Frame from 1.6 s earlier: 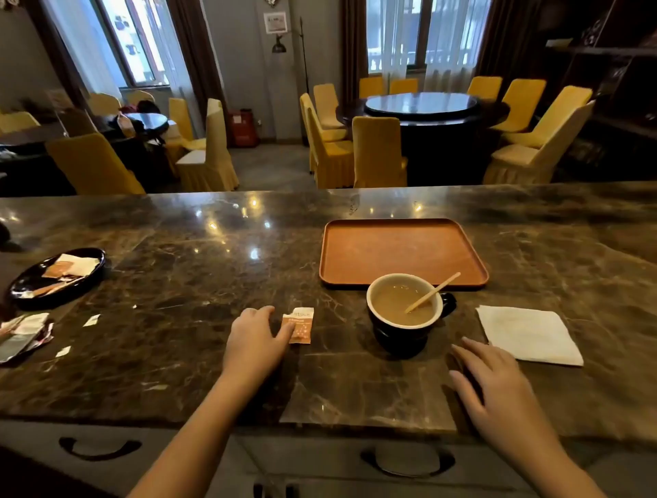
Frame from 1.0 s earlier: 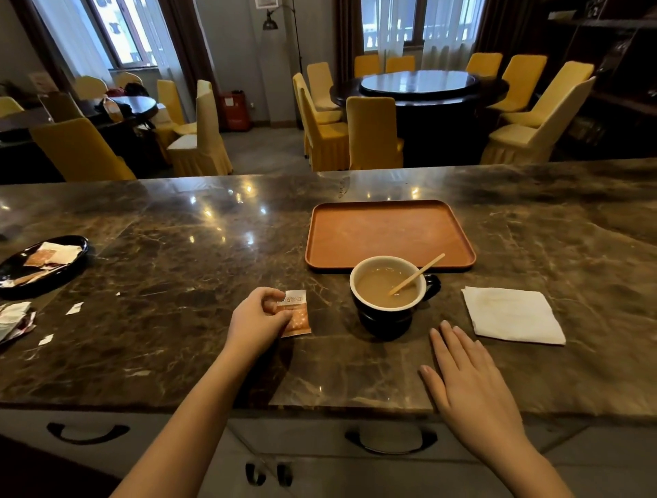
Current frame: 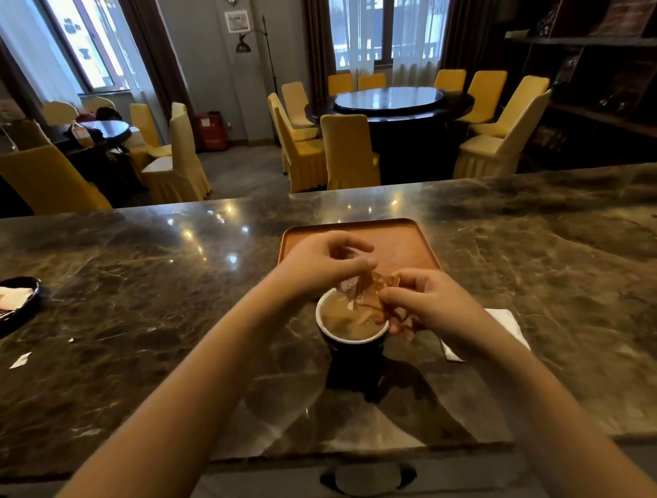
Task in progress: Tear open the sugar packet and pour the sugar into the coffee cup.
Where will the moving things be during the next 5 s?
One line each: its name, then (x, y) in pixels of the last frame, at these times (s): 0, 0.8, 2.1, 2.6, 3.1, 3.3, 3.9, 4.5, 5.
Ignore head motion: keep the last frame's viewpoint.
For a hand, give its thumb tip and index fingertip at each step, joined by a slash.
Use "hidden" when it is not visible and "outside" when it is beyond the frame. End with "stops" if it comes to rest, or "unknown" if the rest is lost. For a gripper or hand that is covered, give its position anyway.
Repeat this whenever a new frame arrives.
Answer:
orange and white sugar packet: (370, 290) (353, 251) (344, 253) stops
left hand: (375, 261)/(378, 250) (352, 254)/(354, 258) (348, 272)/(349, 257) (349, 271)/(350, 259) (350, 273)/(351, 262) (350, 272)/(350, 261) (350, 271)/(347, 271) (350, 271)/(346, 271) (340, 270)/(347, 254)
right hand: (378, 292)/(372, 299) (357, 252)/(357, 256) (354, 256)/(353, 260) (356, 258)/(356, 261) (357, 258)/(357, 261) (356, 259)/(356, 262) (357, 258)/(357, 261) (357, 257)/(356, 259) (359, 252)/(362, 246)

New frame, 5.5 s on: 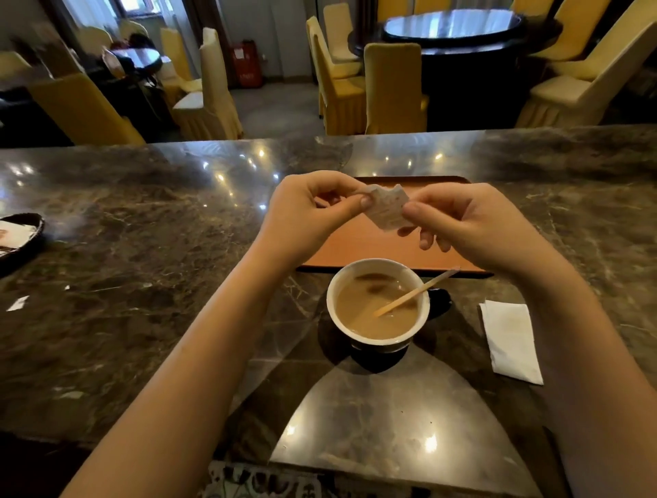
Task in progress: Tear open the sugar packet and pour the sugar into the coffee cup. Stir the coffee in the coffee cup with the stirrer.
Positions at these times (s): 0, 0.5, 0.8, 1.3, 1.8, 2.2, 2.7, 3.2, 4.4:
orange and white sugar packet: (387, 206) (362, 191) (280, 233) (216, 341) (240, 343) (244, 333) (228, 334) stops
wooden stirrer: (417, 292) (417, 292) (417, 292) (417, 292) (417, 292) (405, 301) (402, 319) (416, 302) (423, 306)
left hand: (369, 195)/(375, 183) (358, 190)/(354, 180) (301, 228)/(303, 205) (255, 286)/(262, 274) (252, 308)/(254, 297) (248, 308)/(248, 296) (261, 302)/(258, 279) (334, 347)/(319, 296) (333, 348)/(319, 297)
right hand: (404, 205)/(389, 209) (370, 202)/(377, 206) (302, 264)/(300, 239) (263, 278)/(261, 274) (472, 259)/(481, 242) (437, 263)/(430, 259) (424, 278)/(404, 296) (436, 272)/(414, 281) (440, 267)/(422, 283)

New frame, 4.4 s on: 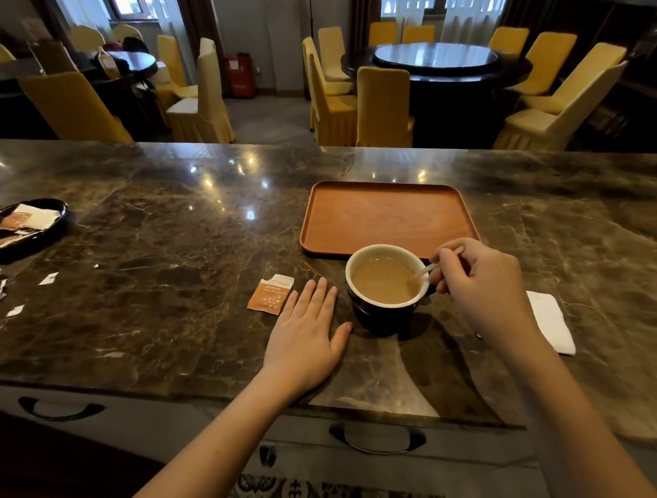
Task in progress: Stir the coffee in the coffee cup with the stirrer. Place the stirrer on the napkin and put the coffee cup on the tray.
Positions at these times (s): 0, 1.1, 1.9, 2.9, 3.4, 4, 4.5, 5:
wooden stirrer: (431, 267) (436, 276) (436, 270) (449, 260) (488, 274) (528, 336) (515, 341) (514, 339)
right hand: (440, 245)/(426, 257) (444, 252)/(432, 266) (446, 250)/(432, 258) (467, 252)/(451, 249) (528, 268)/(503, 264) (537, 364)/(533, 345) (517, 361)/(522, 352) (518, 365)/(522, 366)

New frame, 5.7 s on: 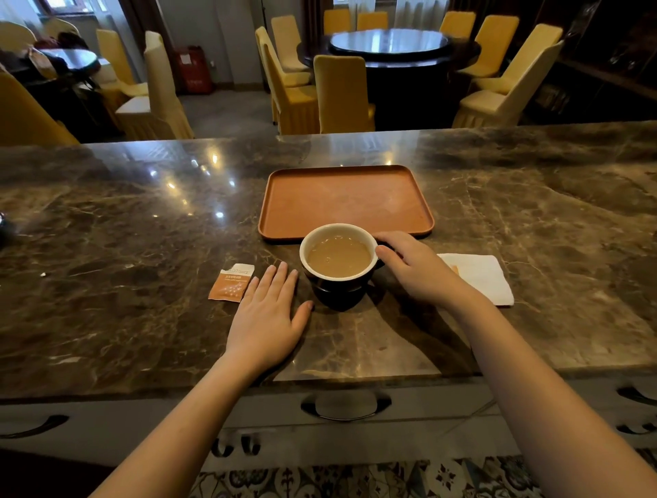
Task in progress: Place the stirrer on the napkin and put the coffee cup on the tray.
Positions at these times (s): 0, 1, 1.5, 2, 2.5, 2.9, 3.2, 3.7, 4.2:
black coffee cup with white interior: (339, 263) (342, 262) (345, 259) (356, 216) (351, 182) (345, 180) stops
left hand: (309, 297)/(294, 261) (307, 290)/(295, 260) (309, 273)/(296, 247) (318, 278)/(300, 248) (318, 278)/(300, 246) stops
right hand: (375, 244)/(364, 230) (384, 259)/(373, 249) (386, 256)/(377, 249) (398, 220)/(389, 205) (388, 186)/(380, 176) (378, 182)/(372, 174) (375, 183)/(367, 174) (374, 183)/(366, 173) (381, 190)/(376, 174)

